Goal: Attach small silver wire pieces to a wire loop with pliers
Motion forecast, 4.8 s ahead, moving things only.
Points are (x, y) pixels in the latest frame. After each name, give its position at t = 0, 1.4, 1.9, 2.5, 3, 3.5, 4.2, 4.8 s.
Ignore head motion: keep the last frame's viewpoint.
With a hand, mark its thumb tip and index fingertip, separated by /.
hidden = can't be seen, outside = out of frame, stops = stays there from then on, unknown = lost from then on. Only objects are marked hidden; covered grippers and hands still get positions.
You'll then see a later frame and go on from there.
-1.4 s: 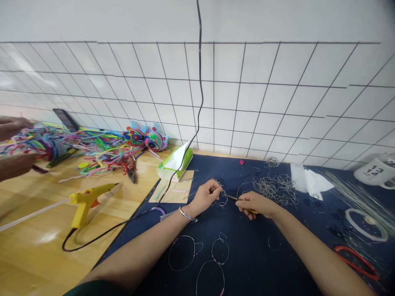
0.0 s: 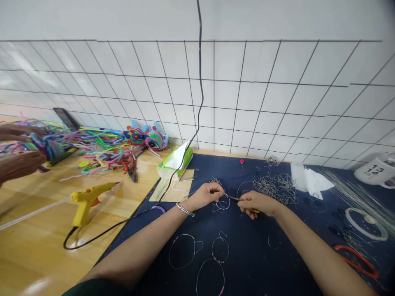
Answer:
yellow-handled pliers: (243, 202) (238, 192) (243, 195) (242, 194) (238, 194) (237, 193) (238, 195) (237, 196)
small beaded wire loop: (223, 201) (223, 192) (223, 196) (223, 200) (223, 200) (223, 201) (221, 202) (221, 205)
right hand: (240, 204)/(243, 211) (238, 195)/(242, 195) (242, 199)/(245, 202) (243, 198)/(244, 195) (239, 197)/(240, 195) stops

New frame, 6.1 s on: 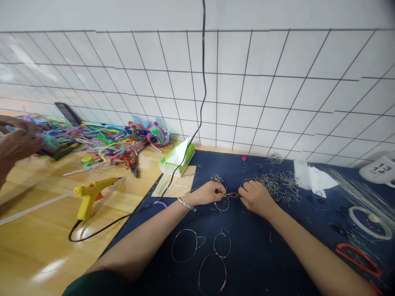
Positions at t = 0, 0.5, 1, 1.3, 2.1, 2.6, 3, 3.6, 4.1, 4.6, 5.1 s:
small beaded wire loop: (222, 203) (221, 203) (222, 203) (221, 202) (223, 191) (221, 195) stops
left hand: (222, 196)/(225, 199) (220, 196)/(223, 198) (221, 196)/(222, 198) (221, 194)/(223, 196) (225, 183)/(225, 187) (225, 187)/(226, 191) stops

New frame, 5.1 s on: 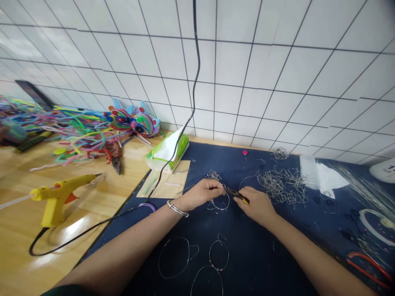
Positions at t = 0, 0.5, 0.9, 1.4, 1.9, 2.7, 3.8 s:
right hand: (238, 198)/(241, 201) (244, 195)/(245, 195) (244, 194)/(246, 194) (245, 194)/(246, 196) (246, 193)/(246, 193) (245, 193)/(247, 196) (241, 199)/(244, 201)

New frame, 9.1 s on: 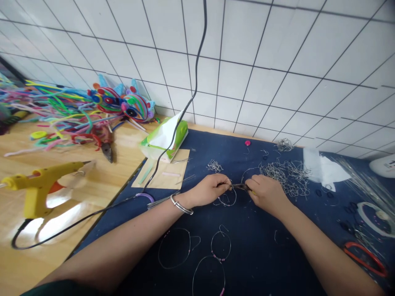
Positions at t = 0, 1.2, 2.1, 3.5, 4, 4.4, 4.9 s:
right hand: (251, 188)/(250, 188) (251, 187)/(249, 183) (253, 189)/(254, 191) (242, 195)/(245, 195) (250, 187)/(249, 185) (250, 187)/(251, 187) (249, 186)/(250, 184)

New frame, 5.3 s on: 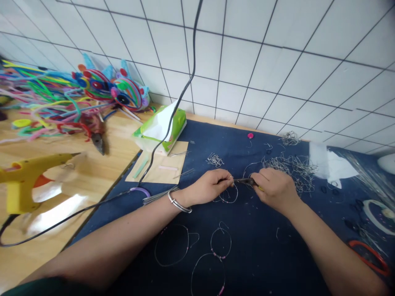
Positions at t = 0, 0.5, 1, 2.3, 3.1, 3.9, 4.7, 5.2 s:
small beaded wire loop: (228, 192) (229, 192) (227, 189) (226, 192) (225, 194) (226, 195) (226, 197) (225, 200)
left hand: (231, 181)/(233, 187) (231, 182)/(234, 186) (231, 179)/(232, 184) (231, 183)/(230, 189) (232, 183)/(231, 190) (232, 184)/(231, 191) (234, 186)/(233, 193) (232, 189)/(233, 195)
right hand: (256, 182)/(253, 180) (252, 184)/(250, 182) (255, 180)/(252, 177) (251, 185)/(248, 183) (250, 184)/(247, 182) (251, 182)/(249, 181) (249, 186)/(245, 183) (249, 187)/(245, 185)

